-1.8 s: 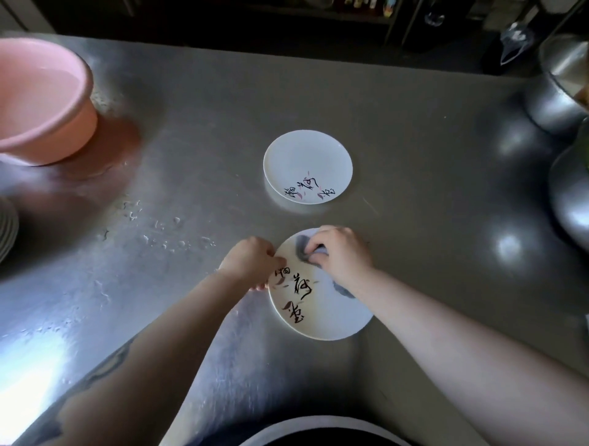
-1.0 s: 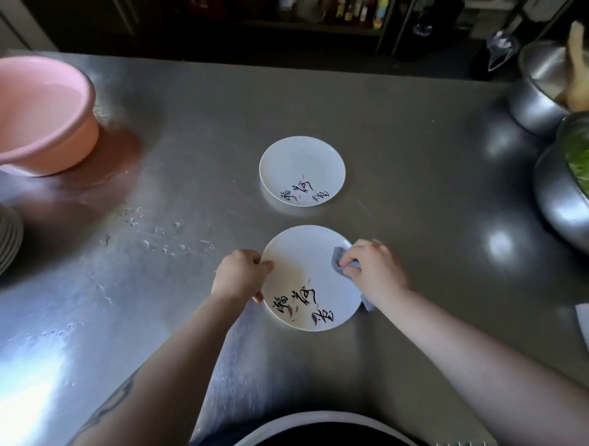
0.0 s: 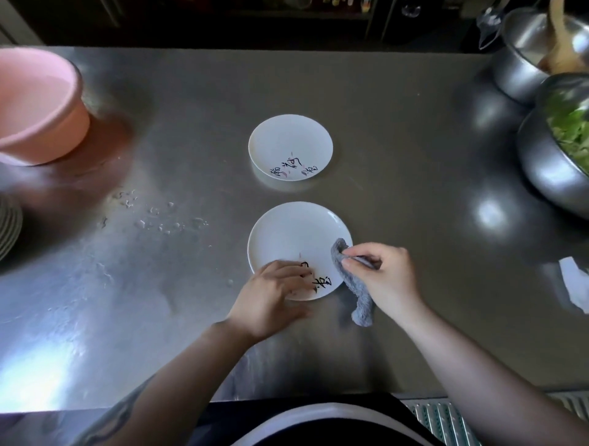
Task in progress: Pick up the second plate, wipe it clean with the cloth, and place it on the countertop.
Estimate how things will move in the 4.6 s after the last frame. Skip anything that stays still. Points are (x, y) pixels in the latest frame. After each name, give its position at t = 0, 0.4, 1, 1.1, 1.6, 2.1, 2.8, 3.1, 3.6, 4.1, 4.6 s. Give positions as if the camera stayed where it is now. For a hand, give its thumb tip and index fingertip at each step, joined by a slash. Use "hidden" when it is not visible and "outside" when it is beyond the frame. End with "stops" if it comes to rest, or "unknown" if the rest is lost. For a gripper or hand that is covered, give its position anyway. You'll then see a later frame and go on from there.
white plate with black calligraphy: (300, 250) (300, 243) (259, 111) (259, 103) (251, 71) (191, 134) (220, 181) (231, 189) (219, 171) (208, 153) (217, 158)
gray cloth: (355, 280) (361, 275) (322, 118) (297, 95) (248, 79) (202, 22) (231, 107) (287, 114) (291, 151) (284, 158) (214, 198)
left hand: (311, 316)/(312, 288) (307, 283)/(311, 272) (182, 76)/(204, 94) (177, 77)/(205, 93) (155, 33)/(184, 45) (96, 89)/(138, 104) (133, 146)/(150, 162) (135, 169)/(162, 172) (139, 175)/(155, 174) (138, 161)/(149, 166) (155, 168)/(189, 176)
right hand: (345, 262)/(343, 254) (351, 255)/(349, 247) (310, 114)/(303, 82) (281, 85)/(270, 50) (235, 84)/(216, 47) (184, 22)/outside (223, 118)/(203, 102) (273, 117)/(255, 104) (278, 158)/(267, 149) (273, 163)/(270, 152) (217, 205)/(208, 199)

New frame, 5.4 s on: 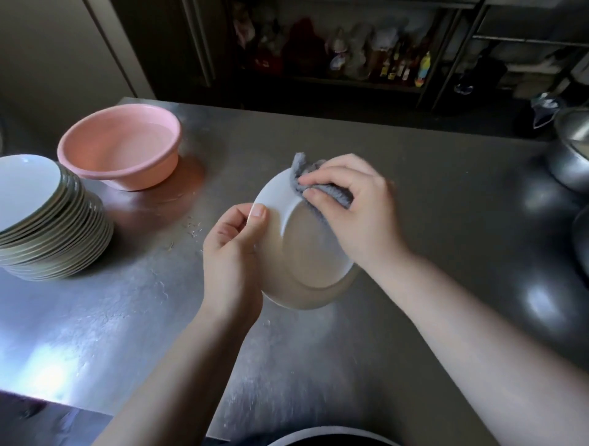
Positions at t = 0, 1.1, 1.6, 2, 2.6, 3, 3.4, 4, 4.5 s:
white plate with black calligraphy: (308, 238) (301, 205) (285, 211) (307, 215) (316, 221) (293, 205) (305, 208) (304, 199) (336, 204)
gray cloth: (319, 187) (313, 226) (339, 210) (296, 232) (360, 170) (361, 201) (282, 237) (401, 247) (414, 250)
left hand: (261, 205)/(273, 217) (238, 203)/(254, 200) (231, 201)/(240, 211) (251, 203)/(262, 214) (270, 196)/(281, 208) (232, 194)/(246, 189) (245, 204)/(273, 207) (282, 182)/(291, 192) (343, 203)/(345, 206)
right hand: (308, 189)/(301, 180) (306, 222)/(301, 215) (329, 211)/(326, 205) (294, 233)/(291, 229) (346, 159)/(342, 150) (355, 182)/(351, 175) (289, 236)/(277, 237) (396, 231)/(395, 222) (412, 237)/(412, 228)

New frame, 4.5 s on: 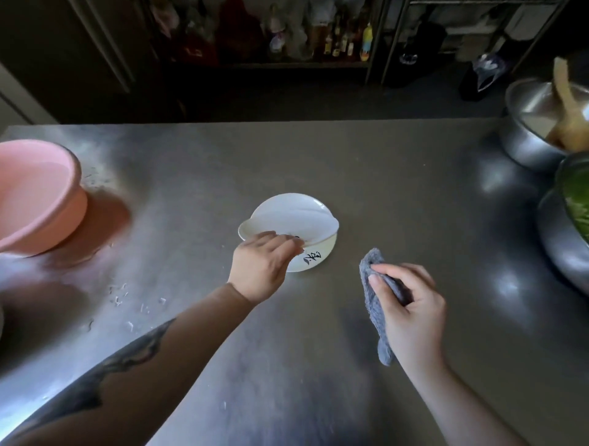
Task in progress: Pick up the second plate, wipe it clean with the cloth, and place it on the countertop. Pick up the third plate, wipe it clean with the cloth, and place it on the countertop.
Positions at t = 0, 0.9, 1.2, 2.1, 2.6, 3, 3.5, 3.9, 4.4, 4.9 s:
white plate with black calligraphy: (289, 228) (290, 223) (291, 223) (292, 216) (296, 210) stops
white plate with black calligraphy: outside outside outside outside outside outside outside outside outside (143, 325)
gray cloth: (379, 296) (354, 317) (345, 305) (343, 305) (298, 323) (54, 431) outside outside outside (165, 397)
left hand: (291, 242)/(295, 243) (290, 233)/(280, 219) (256, 235)/(248, 230) (253, 223)/(248, 222) (210, 299)/(207, 296) outside outside outside outside (9, 399)/(7, 370)
right hand: (375, 277)/(373, 270) (350, 299)/(347, 291) (341, 289)/(337, 282) (340, 289)/(336, 281) (289, 313)/(280, 297) (50, 417)/(10, 435) outside outside outside (164, 361)/(147, 358)

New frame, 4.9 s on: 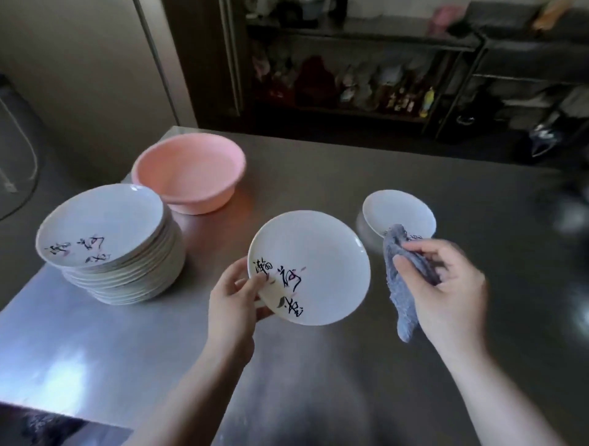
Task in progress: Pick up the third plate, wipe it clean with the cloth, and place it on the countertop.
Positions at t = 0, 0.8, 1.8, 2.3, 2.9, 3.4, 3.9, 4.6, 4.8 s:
white plate with black calligraphy: (309, 268) (402, 337) (399, 340) (403, 343) (400, 341) (396, 336) (400, 335) (408, 337) (401, 335)
gray cloth: (405, 278) (430, 328) (422, 326) (411, 296) (408, 295) (402, 289) (406, 290) (417, 291) (405, 291)
left hand: (265, 279)/(265, 260) (371, 323)/(365, 317) (369, 321)/(367, 309) (368, 321)/(369, 313) (386, 296)/(381, 293) (382, 291)/(378, 290) (379, 295)/(374, 295) (374, 317)/(369, 323) (383, 298)/(375, 299)
right hand: (398, 260)/(403, 248) (430, 333)/(426, 327) (425, 336)/(420, 323) (415, 308)/(412, 302) (408, 305)/(410, 295) (411, 301)/(399, 296) (412, 299)/(402, 294) (426, 300)/(418, 295) (414, 300)/(405, 296)

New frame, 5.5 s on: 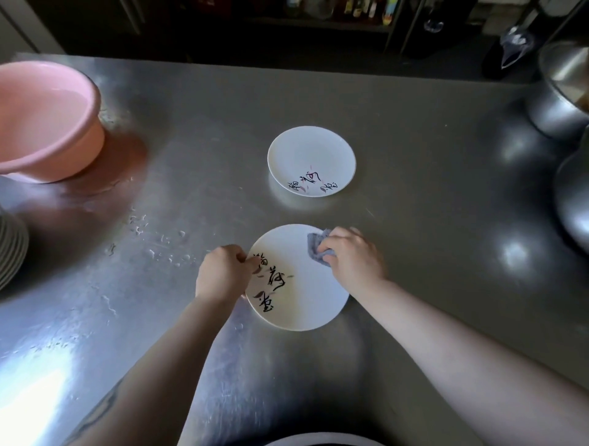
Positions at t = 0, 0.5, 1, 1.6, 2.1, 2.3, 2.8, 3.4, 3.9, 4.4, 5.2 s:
white plate with black calligraphy: (297, 277) (305, 278) (305, 286) (306, 287) (300, 276) (304, 265) (325, 58) (331, 69) (368, 137) (341, 146) (295, 143)
gray cloth: (319, 246) (330, 258) (312, 316) (344, 303) (372, 285) (378, 261) (420, 50) (303, 58) outside outside (354, 17)
left hand: (256, 264)/(246, 270) (260, 261)/(258, 280) (256, 278)/(257, 299) (304, 354)/(304, 329) (302, 303)/(300, 296) (288, 264)/(280, 262) outside outside unknown
right hand: (328, 253)/(319, 250) (338, 264)/(329, 259) (316, 324)/(308, 317) (351, 308)/(345, 298) (375, 280)/(373, 271) (383, 255)/(379, 244) (395, 20)/outside (311, 83)/(296, 23) unknown

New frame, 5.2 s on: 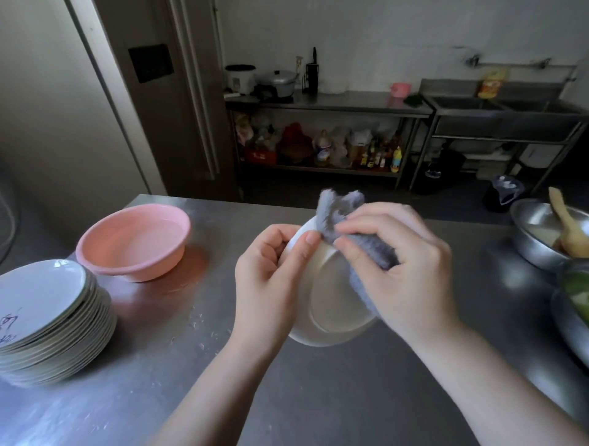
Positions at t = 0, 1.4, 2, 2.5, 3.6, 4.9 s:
white plate with black calligraphy: (331, 279) (334, 234) (343, 224) (330, 225) (346, 270) (331, 263)
gray cloth: (354, 235) (368, 279) (330, 251) (375, 240) (352, 209) (364, 245)
left hand: (312, 232)/(318, 242) (276, 218)/(289, 228) (285, 221)/(299, 230) (268, 217)/(284, 228) (310, 227)/(319, 242) (281, 243)/(292, 262)
right hand: (344, 236)/(344, 227) (361, 272)/(361, 266) (333, 255)/(330, 252) (371, 240)/(377, 228) (361, 222)/(356, 204) (367, 256)/(363, 241)

